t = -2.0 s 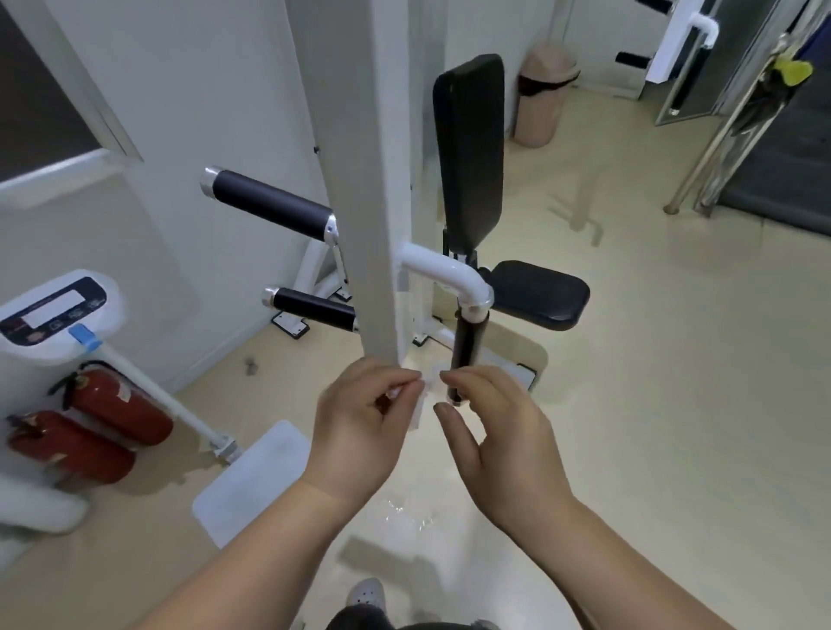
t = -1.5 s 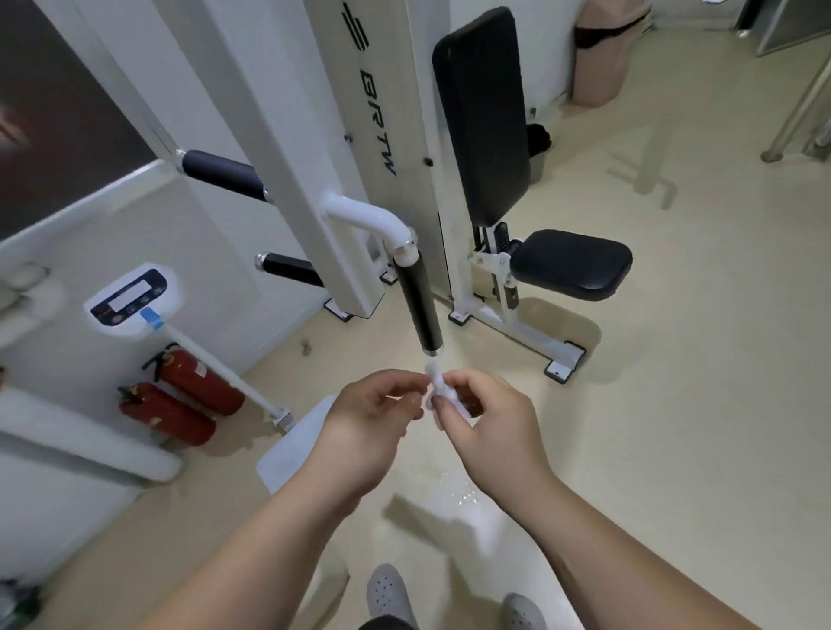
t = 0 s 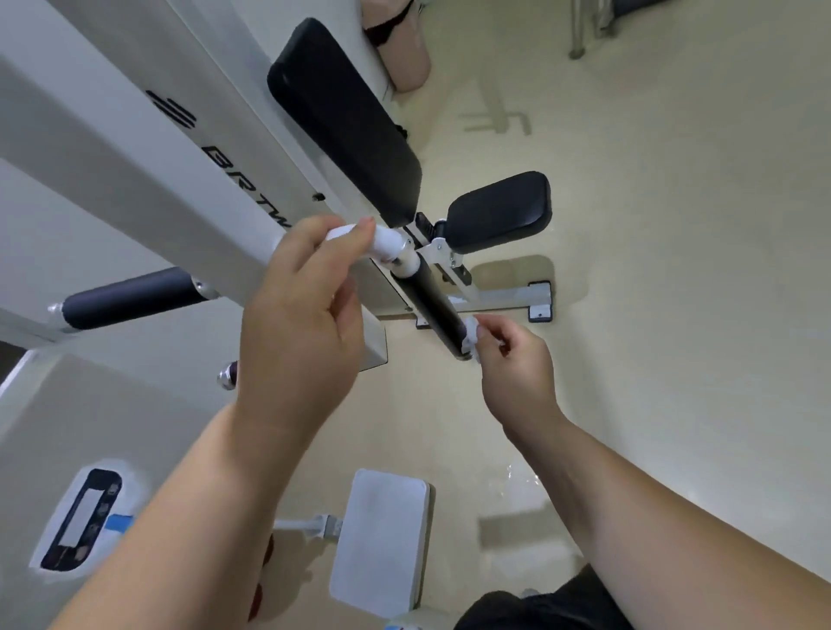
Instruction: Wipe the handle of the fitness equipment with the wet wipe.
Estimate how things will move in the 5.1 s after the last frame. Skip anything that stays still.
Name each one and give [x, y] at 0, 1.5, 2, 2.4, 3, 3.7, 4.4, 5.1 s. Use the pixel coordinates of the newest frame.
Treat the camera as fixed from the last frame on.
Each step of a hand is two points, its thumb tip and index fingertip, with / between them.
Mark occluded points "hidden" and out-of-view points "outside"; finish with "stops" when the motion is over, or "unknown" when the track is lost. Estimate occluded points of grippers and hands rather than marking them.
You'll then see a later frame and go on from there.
white wet wipe: [470, 333] [466, 351] [463, 354] [442, 359] [448, 369] [401, 290] [439, 337] [418, 267]
white machine arm with black handles: [292, 247] [281, 258] [283, 256] [281, 257] [277, 272] [281, 264] [287, 257] [282, 266]
left hand: [332, 284]/[362, 231] [314, 304]/[360, 226] [317, 306]/[360, 226] [321, 313]/[362, 229] [315, 333]/[371, 245] [322, 322]/[369, 234] [332, 310]/[371, 223] [397, 260]/[365, 243]
right hand: [483, 328]/[469, 325] [470, 344]/[454, 342] [468, 348]/[451, 358] [444, 352]/[446, 373] [460, 369]/[455, 386] [419, 289]/[417, 300] [451, 341]/[453, 351] [427, 259]/[405, 262]

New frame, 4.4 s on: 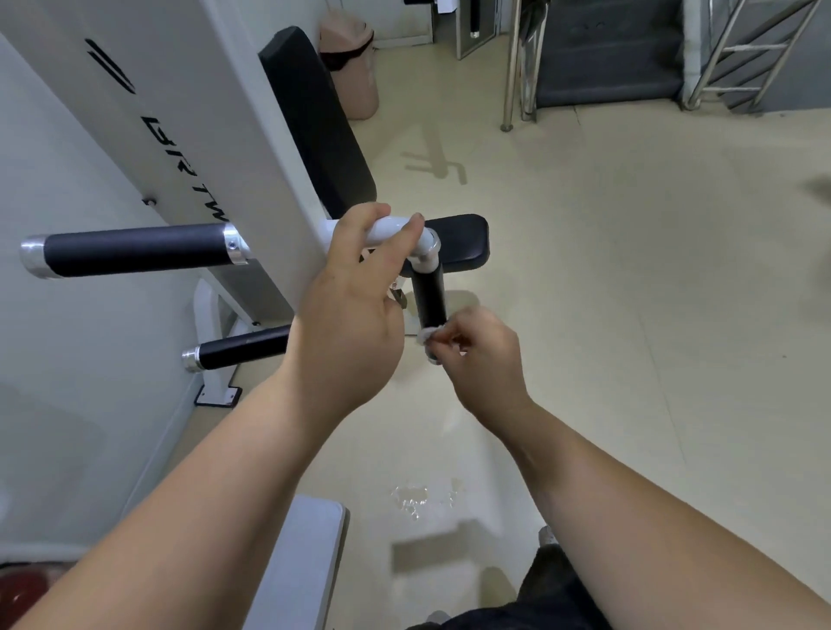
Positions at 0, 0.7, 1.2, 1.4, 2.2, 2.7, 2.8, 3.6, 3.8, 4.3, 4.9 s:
white wet wipe: [428, 338] [426, 269] [423, 263] [447, 323] [436, 324] [439, 350] [451, 378] [436, 318] [443, 328] [435, 319] [434, 282]
white machine arm with black handles: [321, 236] [329, 236] [331, 244] [330, 250] [346, 244] [349, 235] [347, 240] [344, 232] [348, 229] [346, 228] [350, 220]
left hand: [365, 291]/[409, 220] [428, 256]/[398, 237] [422, 274]/[410, 252] [421, 278]/[409, 254] [440, 299]/[426, 254] [446, 300]/[430, 255] [449, 306]/[431, 264] [440, 310]/[422, 247] [439, 307]/[432, 234] [436, 309]/[438, 225] [438, 292]/[440, 216]
right hand: [438, 343]/[441, 351] [433, 264]/[417, 263] [429, 254]/[417, 263] [445, 323]/[433, 322] [436, 320]/[426, 321] [437, 344]/[427, 355] [448, 375]/[441, 388] [440, 317]/[424, 314] [443, 330]/[432, 324] [436, 312]/[418, 316] [437, 281]/[414, 268]

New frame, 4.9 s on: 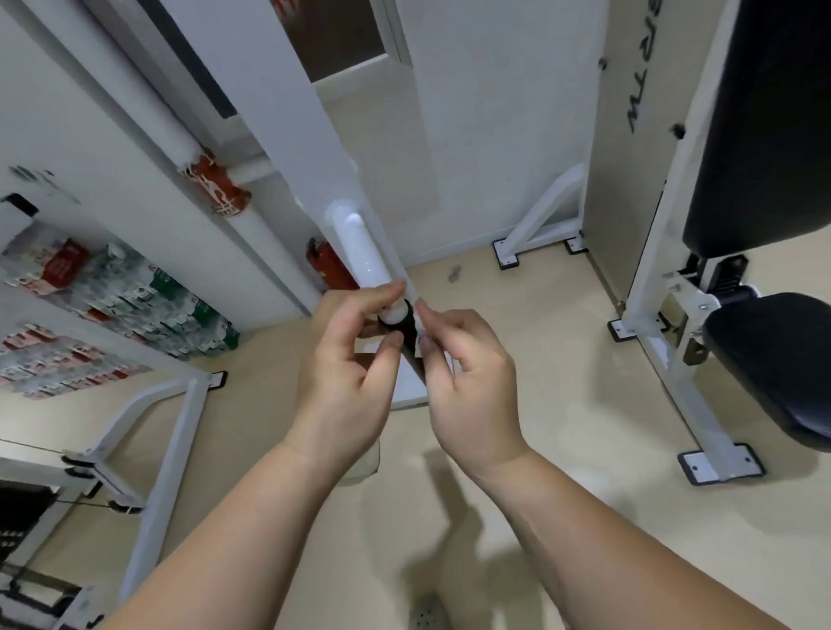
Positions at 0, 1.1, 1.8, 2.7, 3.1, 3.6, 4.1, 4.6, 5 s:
white wet wipe: [419, 331] [417, 382] [422, 419] [451, 405] [449, 400] [475, 453] outside outside outside
white machine arm with black handles: [341, 217] [321, 222] [325, 223] [363, 203] [361, 202] [349, 210] [349, 210] hidden hidden
left hand: [388, 336]/[405, 287] [373, 333]/[388, 298] [358, 372]/[374, 350] [394, 386]/[419, 349] [403, 406]/[429, 350] [461, 463]/[467, 459] [822, 560]/outside outside outside
right hand: [432, 336]/[414, 302] [429, 378]/[412, 378] [432, 421]/[415, 420] [452, 420]/[445, 405] [442, 407]/[436, 394] [476, 457]/[487, 446] outside outside unknown

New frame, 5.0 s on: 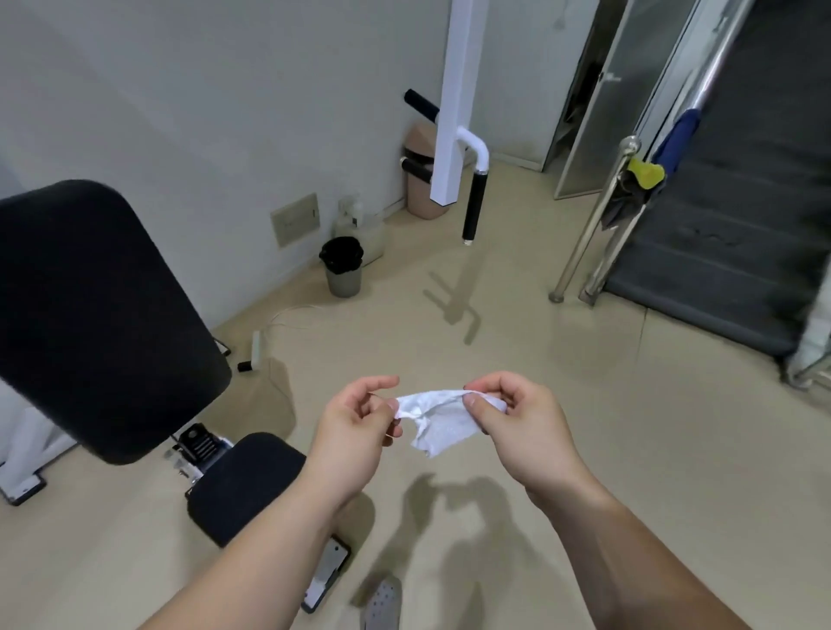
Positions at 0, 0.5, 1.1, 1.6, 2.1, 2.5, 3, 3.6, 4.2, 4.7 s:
white wet wipe: [441, 417] [477, 267] [512, 225] [501, 223] [501, 162] [475, 219] [479, 189] [477, 211] [475, 214] [471, 217]
white machine arm with black handles: [457, 132] [457, 132] [457, 132] [454, 136] [448, 139] stops
left hand: [386, 404]/[399, 390] [468, 273]/[470, 275] [505, 229]/[516, 225] [486, 150]/[477, 162] [479, 159]/[476, 161] [480, 171]/[474, 171] [477, 174]/[474, 173] [479, 175]/[476, 173] [481, 174]/[477, 173] [486, 169]/[471, 174]
right hand: [469, 396]/[467, 395] [496, 260]/[493, 259] [510, 233]/[508, 223] [503, 228]/[505, 217] [504, 166]/[504, 157] [477, 227]/[477, 224] [482, 193]/[477, 188] [476, 217]/[477, 214] [479, 218]/[471, 208] [472, 217]/[465, 207]

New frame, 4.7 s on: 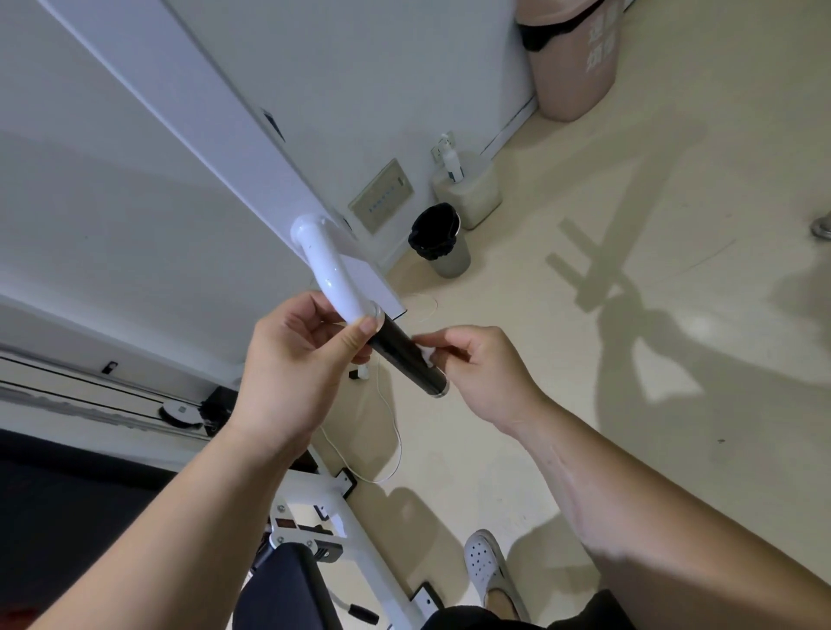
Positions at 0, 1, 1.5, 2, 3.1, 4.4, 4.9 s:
white wet wipe: [430, 356] [451, 369] [443, 369] [413, 356] [432, 375] [405, 422] [395, 386]
left hand: [376, 319]/[364, 316] [382, 312]/[371, 310] [388, 309]/[371, 313] [373, 321]/[360, 319] [372, 315]/[371, 313] [412, 426]/[412, 429] [397, 389]/[399, 382]
right hand: [437, 349]/[412, 340] [463, 378]/[449, 386] [445, 375]/[438, 371] [420, 363]/[404, 366] [431, 379]/[427, 398] [388, 311]/[391, 323] [346, 319]/[400, 331]

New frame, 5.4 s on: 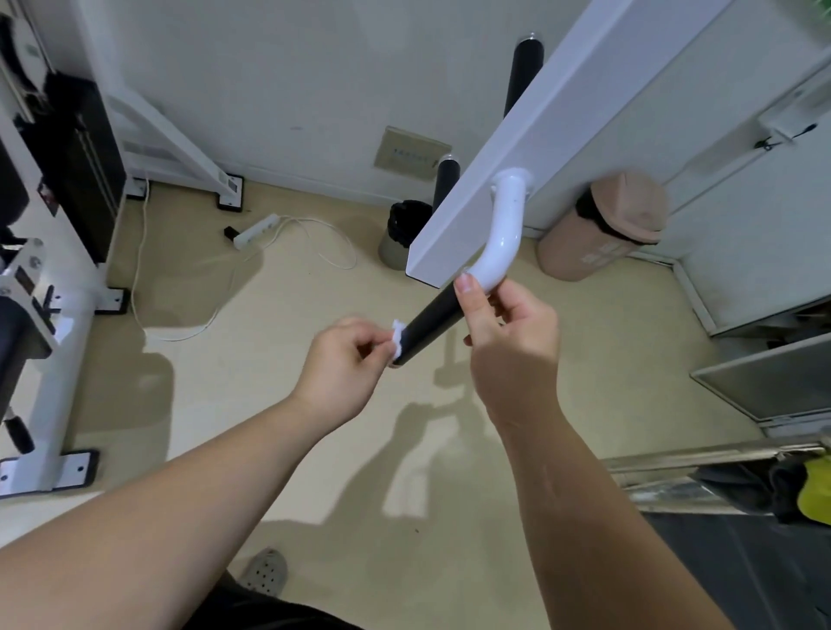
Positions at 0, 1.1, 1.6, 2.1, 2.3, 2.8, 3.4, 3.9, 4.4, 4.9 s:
white wet wipe: [396, 340] [404, 345] [415, 340] [418, 347] [434, 348] [431, 358] [442, 348] [410, 252] [424, 105] [493, 81]
white machine arm with black handles: [510, 183] [518, 187] [524, 194] [533, 198] [541, 203] [540, 201] [552, 206] [527, 187] [552, 134] [590, 112]
left hand: [390, 347]/[399, 354] [397, 344]/[413, 350] [412, 330]/[435, 337] [407, 343]/[426, 358] [427, 338]/[442, 353] [443, 369]/[434, 358] [451, 378]/[457, 369] [414, 268]/[394, 273] [433, 121]/[429, 122] [482, 75]/[499, 82]
right hand: [467, 279]/[464, 314] [479, 285]/[474, 322] [485, 290]/[477, 325] [494, 293]/[500, 339] [501, 302]/[503, 339] [503, 300]/[510, 341] [513, 304]/[505, 328] [490, 267]/[574, 202] [434, 144]/[530, 91] [534, 127]/[656, 66]

